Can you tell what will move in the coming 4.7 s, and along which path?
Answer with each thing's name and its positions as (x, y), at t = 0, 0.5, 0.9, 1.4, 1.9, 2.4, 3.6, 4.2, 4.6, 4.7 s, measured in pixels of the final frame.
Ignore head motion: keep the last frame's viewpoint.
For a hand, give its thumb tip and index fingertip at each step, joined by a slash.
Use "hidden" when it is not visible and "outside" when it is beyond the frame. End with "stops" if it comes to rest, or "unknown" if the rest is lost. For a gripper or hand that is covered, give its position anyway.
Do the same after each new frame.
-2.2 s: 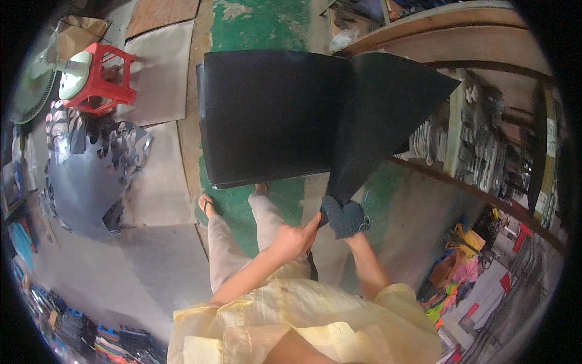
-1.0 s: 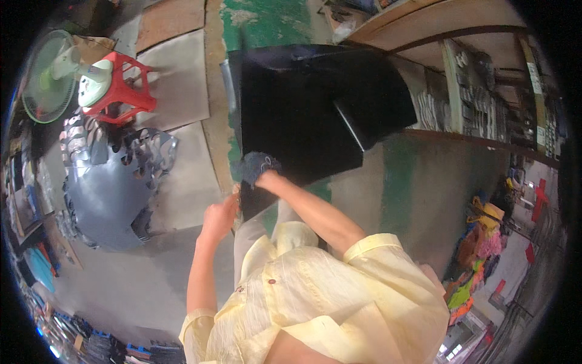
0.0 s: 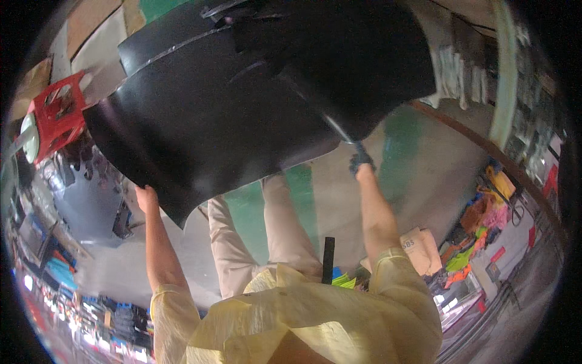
large black rubber sheet: (214, 123) (206, 129) (142, 229) hidden (273, 41) (259, 97) (245, 92) (245, 99) (224, 113) (224, 133)
black rubber offcut with holes: (359, 82) (358, 74) (394, 170) (399, 210) (408, 240) (434, 225) hidden hidden hidden hidden
left hand: (148, 185)/(139, 184) (147, 189)/(146, 198) (96, 249)/(113, 244) unknown
right hand: (358, 141)/(356, 153) (397, 116)/(391, 110) (471, 224)/(468, 200) (464, 254)/(463, 245) (436, 279)/(443, 274) (467, 262)/(476, 257) (294, 150)/(308, 144) (308, 136)/(320, 137) (308, 145)/(315, 139) (320, 154)/(323, 146)

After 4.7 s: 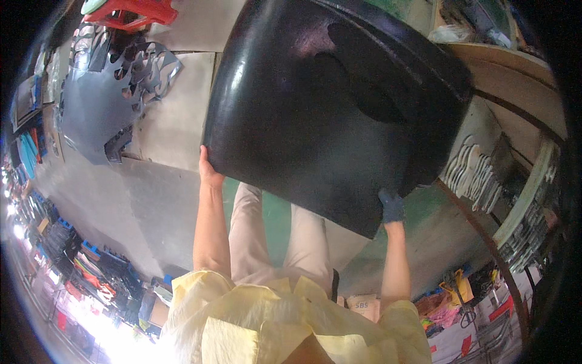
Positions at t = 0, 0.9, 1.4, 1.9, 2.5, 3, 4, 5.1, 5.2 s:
large black rubber sheet: (309, 123) (344, 121) (341, 118) (333, 116) (321, 106) (321, 102) (327, 99) (265, 140) (251, 145)
left hand: (201, 145)/(217, 140) (351, 2)/(341, 1) (228, 156)/(217, 152) (241, 130)/(222, 128) (197, 75)/(195, 81) (196, 76)/(195, 79) (213, 52)/(210, 54) (97, 212)/(123, 201) (98, 223)/(121, 211)
right hand: (380, 190)/(380, 185) (498, 224)/(496, 209) (356, 192)/(353, 194) (361, 166)/(356, 172) (364, 191)/(355, 192) (356, 196)/(351, 198) (366, 175)/(360, 176) (351, 193)/(346, 198) (351, 194)/(346, 199)

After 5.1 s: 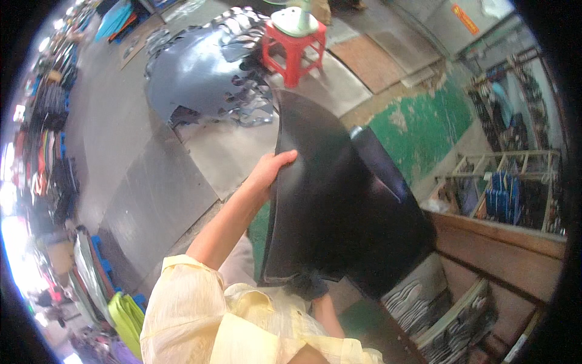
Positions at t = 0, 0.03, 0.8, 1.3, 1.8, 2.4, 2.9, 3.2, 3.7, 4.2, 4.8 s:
large black rubber sheet: (323, 200) (316, 198) (136, 146) (92, 125) (101, 57) (99, 54) (114, 28) (143, 4) outside outside outside
left hand: (294, 154)/(299, 164) (283, 155)/(289, 164) (62, 161)/(72, 161) (66, 156)/(75, 160) (83, 100)/(90, 101) (83, 68)/(89, 67) (104, 19)/(108, 22) outside outside outside outside
right hand: (324, 271)/(318, 273) (324, 271)/(318, 274) (183, 142)/(188, 146) (103, 68)/(108, 67) (83, 38)/(84, 37) (98, 24)/(99, 23) (104, 16)/(110, 13) outside unknown

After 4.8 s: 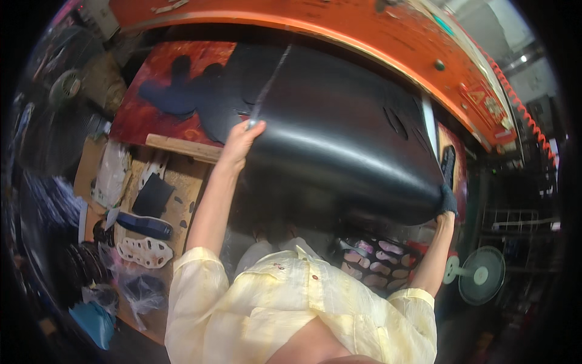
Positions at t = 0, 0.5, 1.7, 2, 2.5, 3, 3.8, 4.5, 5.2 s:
large black rubber sheet: (341, 136) (344, 137) (380, 99) (385, 90) (357, 90) stops
sole-shaped cutting die: (447, 166) hidden (445, 171) (450, 169) (344, 86) (333, 81) hidden hidden (336, 58)
red sliding press table with wooden handle: (223, 118) (223, 118) (223, 118) (223, 118) (223, 118) (281, 139) (330, 96) (324, 78) (299, 100)
left hand: (262, 125)/(267, 128) (291, 58)/(290, 57) (270, 108)/(262, 98) (298, 121)/(288, 115) (287, 163)/(288, 155) (294, 158)/(294, 150) (305, 107)/(301, 97) (308, 95)/(306, 81) (298, 113)/(295, 104)
right hand: (444, 186)/(439, 182) (445, 134)/(440, 134) (438, 183)/(446, 176) (449, 175)/(448, 168) (342, 109)/(355, 92) (320, 79)/(337, 74) (438, 72)/(432, 75) (368, 115)/(377, 104) (374, 121)/(376, 120)

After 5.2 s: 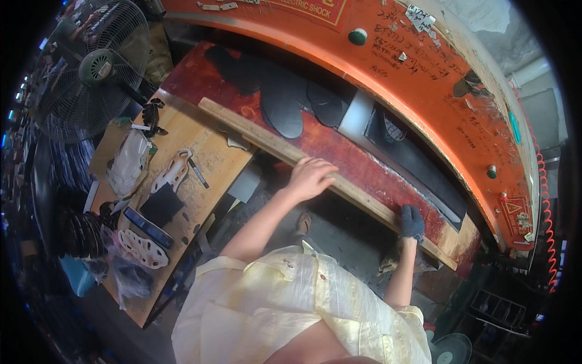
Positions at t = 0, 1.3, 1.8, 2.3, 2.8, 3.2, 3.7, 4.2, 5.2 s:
sole-shaped cutting die: (391, 129) (375, 163) (404, 185) (402, 183) (407, 168) (412, 146) hidden hidden (418, 115)
red sliding press table with wooden handle: (336, 159) (306, 240) (306, 240) (306, 240) (328, 213) (366, 178) (392, 157) (387, 154) (360, 159)
left hand: (330, 178)/(331, 166) (291, 196)/(296, 174) (307, 227)/(317, 218) (275, 236)/(281, 234) (291, 202)/(293, 197) (316, 151)/(317, 145) (341, 142)/(339, 132) (340, 139)/(337, 132) (339, 152)/(332, 154)
right hand: (404, 205)/(407, 203) (356, 176)/(385, 159) (418, 192)/(410, 174) (381, 194)/(405, 178) (401, 161)/(417, 152) (485, 172)/(480, 169) (406, 191)/(413, 186) (409, 187)/(413, 184) (415, 117)/(434, 115)

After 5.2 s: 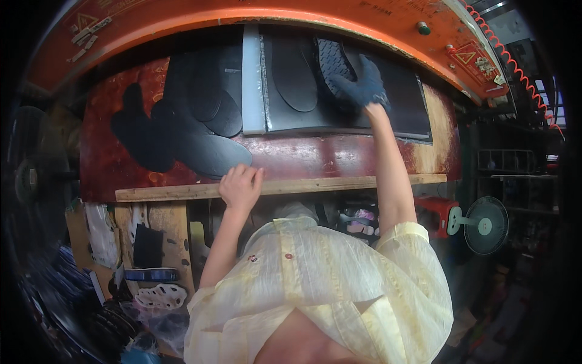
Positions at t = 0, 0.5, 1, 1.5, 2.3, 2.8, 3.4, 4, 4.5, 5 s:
sole-shaped cutting die: (336, 73) (335, 63) (381, 67) (369, 63) hidden hidden hidden (353, 33) (343, 24) (346, 25)
red sliding press table with wooden handle: (286, 159) (285, 161) (295, 160) (289, 159) (291, 112) (285, 86) (288, 82) (291, 85) (288, 93) (295, 104)
left hand: (259, 170)/(254, 175) (259, 176)/(258, 173) (254, 175)/(254, 171) (255, 173)/(255, 170) (300, 140)/(305, 132) (420, 336)/(426, 310) (320, 116)/(315, 109) (247, 110)/(243, 103) (252, 118)/(245, 105) (245, 120)/(240, 107)
right hand: (334, 78)/(362, 57) (324, 69)/(341, 54) (379, 62)/(378, 58) (356, 75)/(370, 63) (414, 43)/(409, 45) (345, 96)/(347, 91) (343, 98)/(345, 95) (353, 80)/(359, 75) (329, 31)/(348, 19) (346, 25)/(352, 22)

